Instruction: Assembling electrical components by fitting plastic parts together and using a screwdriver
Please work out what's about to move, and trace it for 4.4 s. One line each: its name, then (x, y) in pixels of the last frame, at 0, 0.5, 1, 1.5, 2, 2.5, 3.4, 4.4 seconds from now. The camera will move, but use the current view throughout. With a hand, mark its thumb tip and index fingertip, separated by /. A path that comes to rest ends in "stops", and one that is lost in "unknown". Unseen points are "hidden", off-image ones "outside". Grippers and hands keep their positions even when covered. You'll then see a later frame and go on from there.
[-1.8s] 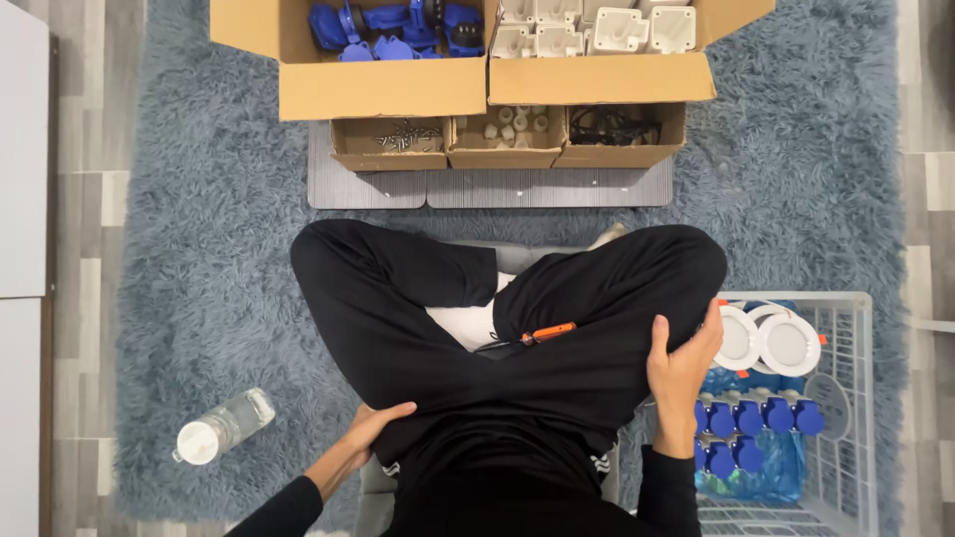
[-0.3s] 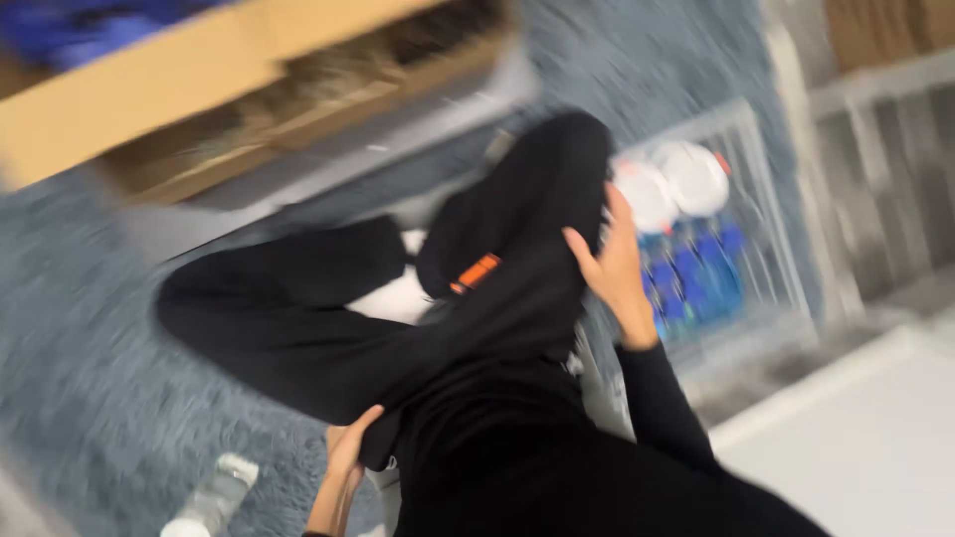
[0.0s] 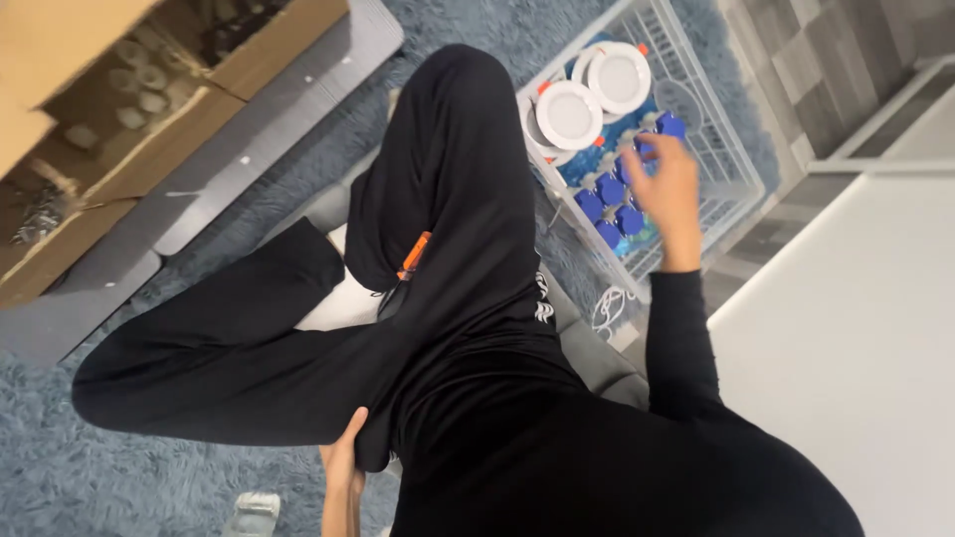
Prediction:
white socket box with blue cap: (598, 172) (610, 137) (681, 118) (90, 424) outside outside (32, 338) (33, 343)
left hand: (361, 414)/(340, 404) (370, 430)/(354, 446) (308, 428)/(273, 418) (219, 318)/(140, 285) (102, 293)/(49, 284) (94, 265)/(66, 241) (117, 242)/(102, 259) (127, 254)/(84, 250)
right hand: (625, 155)/(643, 139) (603, 160)/(610, 135) (694, 122)/(695, 85) (237, 310)/(169, 273) (185, 207)/(161, 183) (188, 198)/(174, 188) (182, 192)/(159, 182) (164, 261)/(108, 226)

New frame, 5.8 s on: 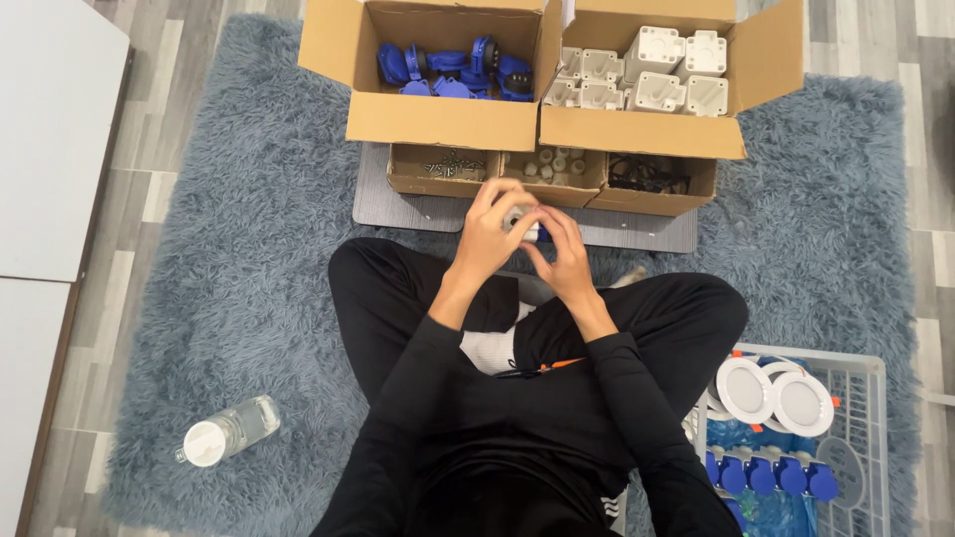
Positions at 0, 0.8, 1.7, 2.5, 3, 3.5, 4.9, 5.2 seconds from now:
white socket box with blue cap: (527, 225) (514, 223) (520, 223) (495, 226) stops
orange-handled screwdriver: (549, 367) (549, 367) (560, 369) (613, 271) (607, 268) (606, 264) stops
left hand: (542, 212)/(537, 205) (529, 240)/(524, 217) (535, 239)/(527, 218) (508, 245)/(501, 223) (508, 243)/(498, 221) (507, 242)/(499, 219) (498, 244)/(505, 206) (500, 244)/(506, 205)
right hand: (518, 241)/(538, 209) (529, 290)/(530, 273) (566, 382)/(564, 365) (647, 275)/(647, 269) (636, 272)/(637, 266) (618, 272)/(624, 257) (630, 251)/(626, 239) (625, 254)/(621, 245)

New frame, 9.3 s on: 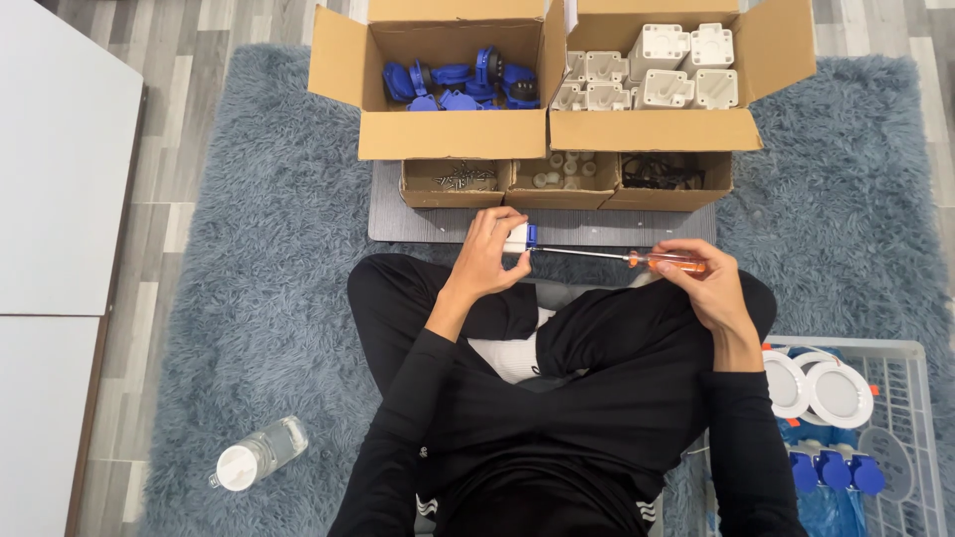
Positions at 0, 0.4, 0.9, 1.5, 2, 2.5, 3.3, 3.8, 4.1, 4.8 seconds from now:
left hand: (530, 253)/(526, 217) (532, 253)/(526, 217) (534, 245)/(534, 218) (489, 191)/(488, 190) (518, 230)/(514, 213) (524, 254)/(531, 217) (525, 257)/(526, 239) (527, 245)/(527, 235) stops
right hand: (655, 264)/(662, 241) (664, 258)/(662, 246) (670, 263)/(668, 254) (679, 258)/(674, 250) (673, 261)/(671, 246) (687, 245)/(677, 238) (671, 251)/(662, 246) (647, 257)/(643, 254) (637, 270)/(642, 247) (651, 256)/(642, 253)

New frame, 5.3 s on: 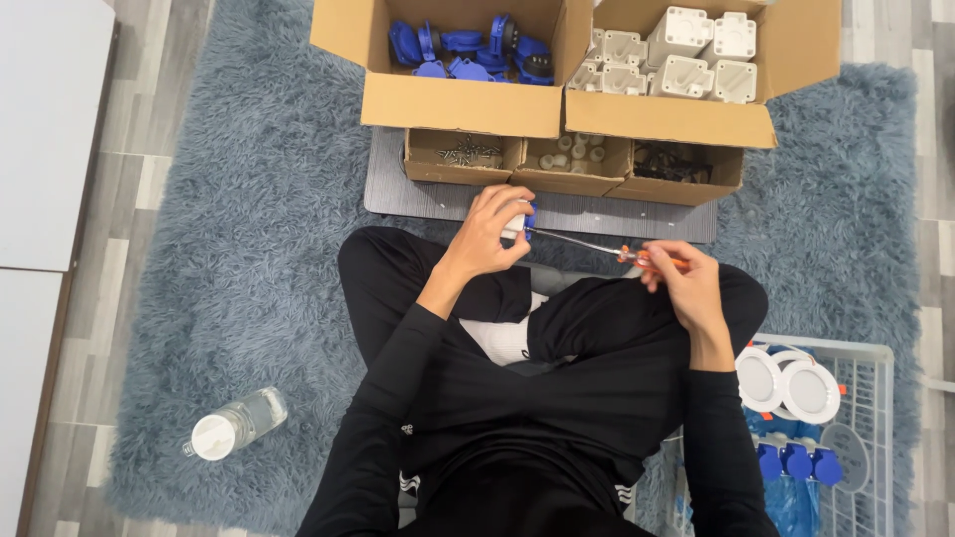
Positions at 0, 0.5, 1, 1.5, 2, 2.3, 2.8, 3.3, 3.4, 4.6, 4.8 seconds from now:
right hand: (652, 248)/(645, 242) (659, 242)/(650, 238) (661, 242)/(657, 232) (657, 246)/(657, 233) (678, 231)/(657, 234) (663, 246)/(666, 234) (670, 237)/(666, 228) (664, 253)/(670, 239) stops

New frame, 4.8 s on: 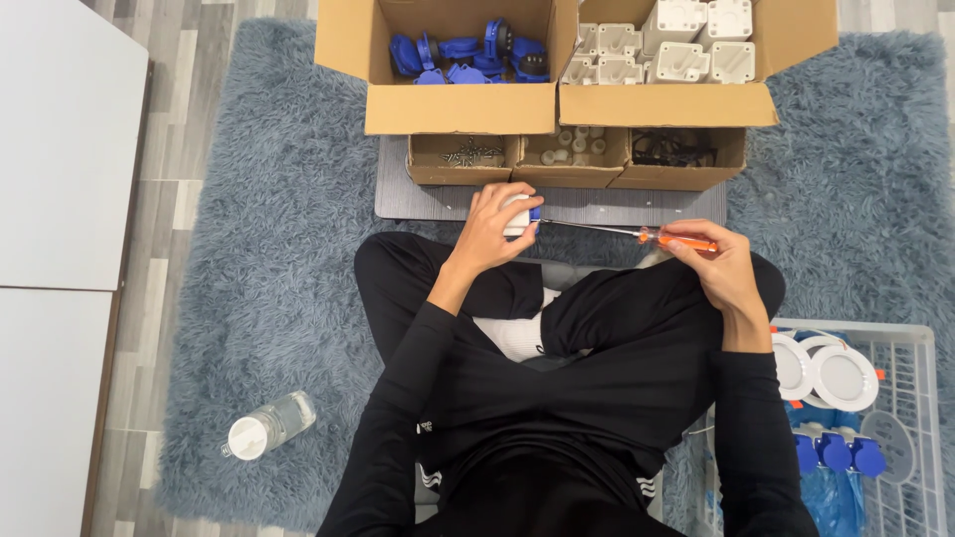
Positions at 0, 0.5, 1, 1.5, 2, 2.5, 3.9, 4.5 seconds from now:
left hand: (536, 225)/(543, 200) (533, 207)/(540, 202) (500, 185)/(500, 178) (537, 224)/(532, 183) (545, 231)/(538, 211) (537, 224)/(535, 216) (528, 231)/(537, 219) (528, 231)/(537, 220)
right hand: (668, 243)/(671, 228) (676, 241)/(677, 226) (677, 239)/(678, 221) (700, 230)/(688, 220) (691, 231)/(681, 224) (687, 232)/(678, 225) (661, 246)/(664, 228) (662, 243)/(664, 227)

